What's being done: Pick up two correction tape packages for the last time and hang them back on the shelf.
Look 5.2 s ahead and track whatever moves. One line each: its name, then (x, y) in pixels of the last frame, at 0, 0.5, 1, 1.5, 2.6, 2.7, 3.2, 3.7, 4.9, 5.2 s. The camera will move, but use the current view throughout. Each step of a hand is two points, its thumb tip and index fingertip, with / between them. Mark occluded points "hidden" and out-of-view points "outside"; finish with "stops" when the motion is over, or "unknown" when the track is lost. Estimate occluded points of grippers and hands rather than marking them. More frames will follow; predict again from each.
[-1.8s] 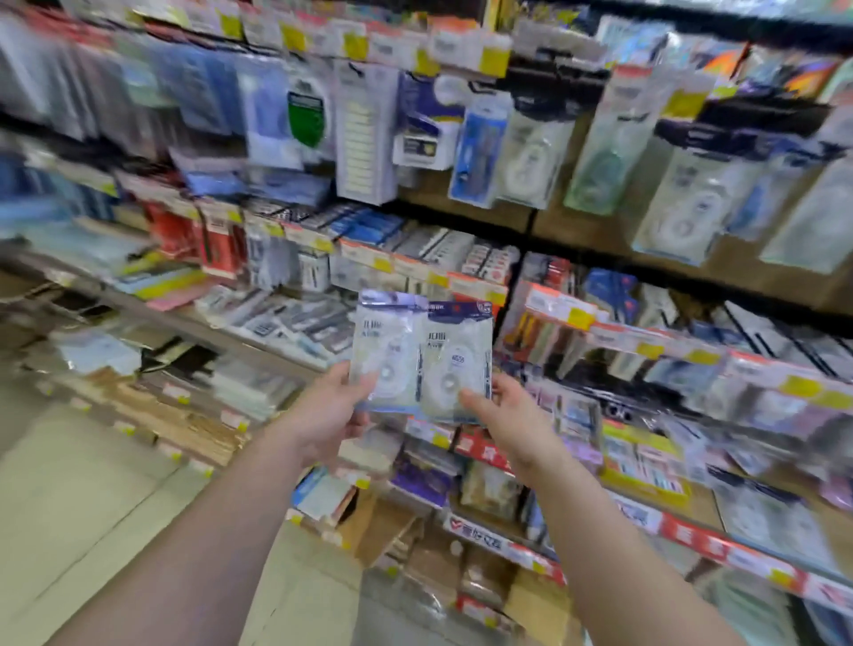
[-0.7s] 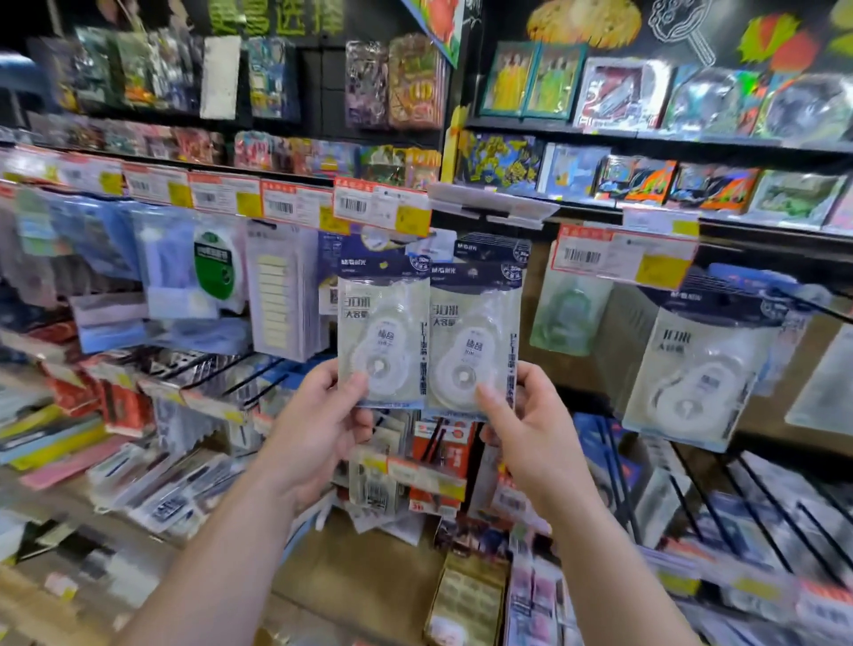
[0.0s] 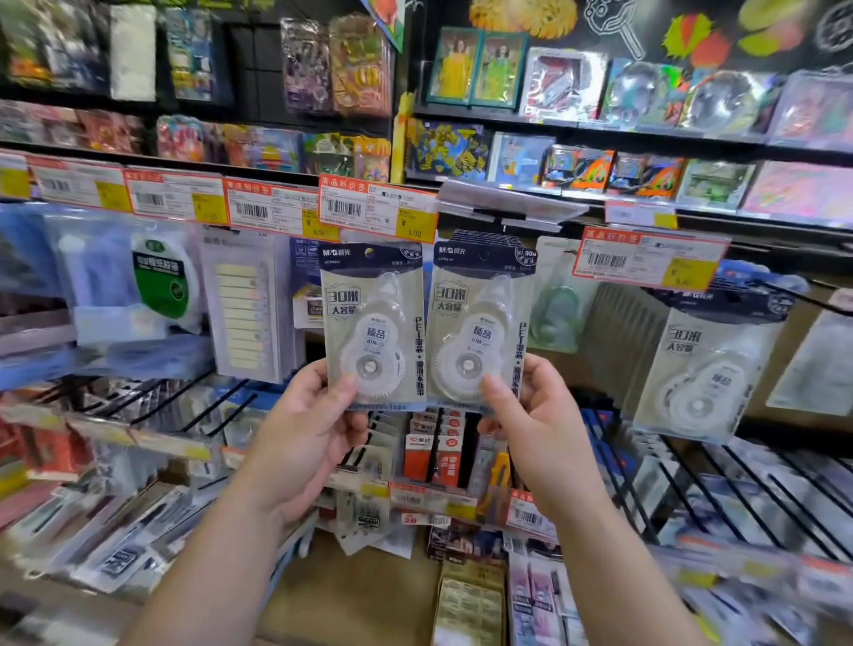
white correction tape package with navy top: (375, 326) (381, 328) (374, 330) (376, 338) (412, 339) (426, 343) (477, 330) (473, 327) (481, 309) (479, 312)
white correction tape package with navy top: (478, 325) (476, 327) (473, 318) (474, 310) (487, 309) (487, 309) hidden hidden hidden hidden
left hand: (358, 378)/(364, 360) (361, 377)/(375, 361) (353, 382)/(368, 365) (355, 389)/(367, 370) (388, 390)/(401, 372) (401, 390)/(414, 372) (451, 373)/(451, 355) (448, 369)/(448, 353) (456, 357)/(437, 353) (454, 372)/(432, 361)
right hand: (486, 371)/(489, 356) (494, 373)/(494, 368) (492, 361)/(481, 387) (493, 351)/(483, 374) (510, 383)/(500, 394) (488, 391)/(474, 404) (491, 385)/(486, 411) (491, 379)/(485, 403) (496, 360)/(508, 380) (498, 373)/(502, 387)

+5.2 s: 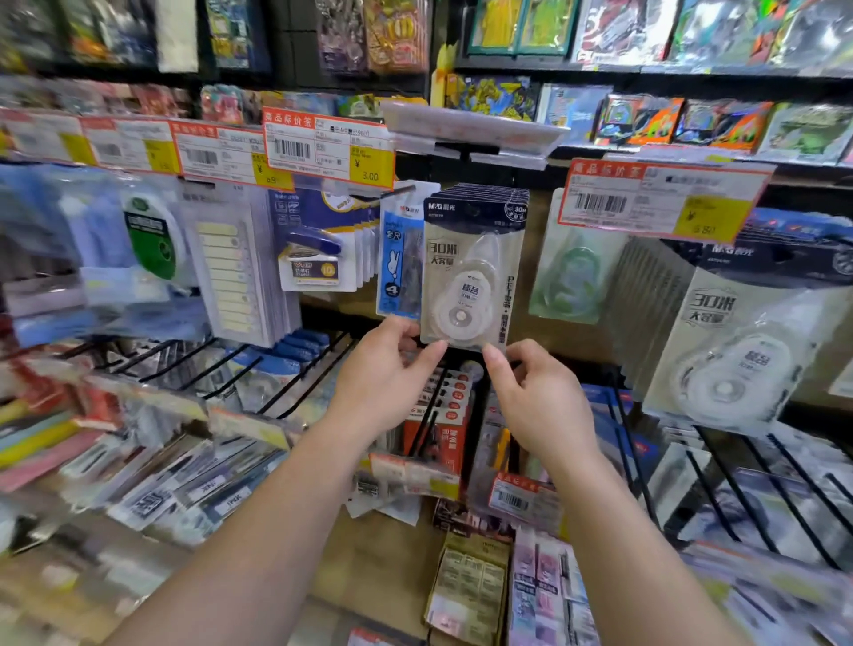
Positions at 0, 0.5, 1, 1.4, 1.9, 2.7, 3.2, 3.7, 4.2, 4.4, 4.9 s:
white correction tape package with navy top: outside outside outside outside outside outside outside outside outside (216, 620) (314, 390)
white correction tape package with navy top: outside outside outside outside outside outside outside outside outside (352, 583) (425, 387)
left hand: (441, 341)/(422, 329) (437, 505)/(401, 422) outside outside outside outside outside outside outside outside (293, 466)/(285, 424)
right hand: (489, 343)/(497, 359) (473, 504)/(505, 444) outside outside outside outside outside outside outside outside (431, 457)/(443, 435)

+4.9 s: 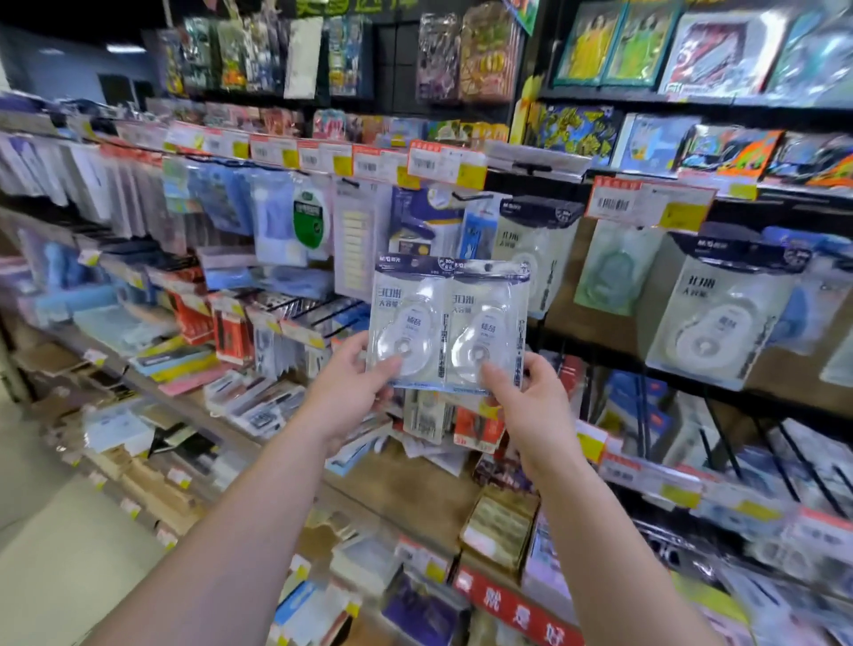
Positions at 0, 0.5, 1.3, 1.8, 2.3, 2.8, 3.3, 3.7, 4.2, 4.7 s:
white correction tape package with navy top: (409, 324) (443, 268) (455, 258) (455, 263) (458, 267) (466, 265) (495, 269) (514, 265) (517, 263) (522, 262)
white correction tape package with navy top: (485, 329) (518, 275) (522, 269) (528, 265) (530, 265) (539, 267) hidden hidden hidden hidden
left hand: (399, 357)/(395, 334) (433, 303)/(424, 279) (435, 289)/(433, 267) (435, 297)/(435, 270) (440, 301)/(439, 279) (446, 299)/(447, 285) (473, 303)/(473, 287) (493, 295)/(490, 280) (491, 297)/(489, 297) (493, 299)/(482, 315)
right hand: (486, 358)/(495, 352) (508, 299)/(524, 296) (508, 297)/(524, 291) (515, 297)/(515, 309) (522, 289)/(520, 315) (529, 301)/(528, 322) (512, 308)/(506, 318) (529, 308)/(520, 322) (524, 311)/(527, 336) (525, 306)/(534, 328)

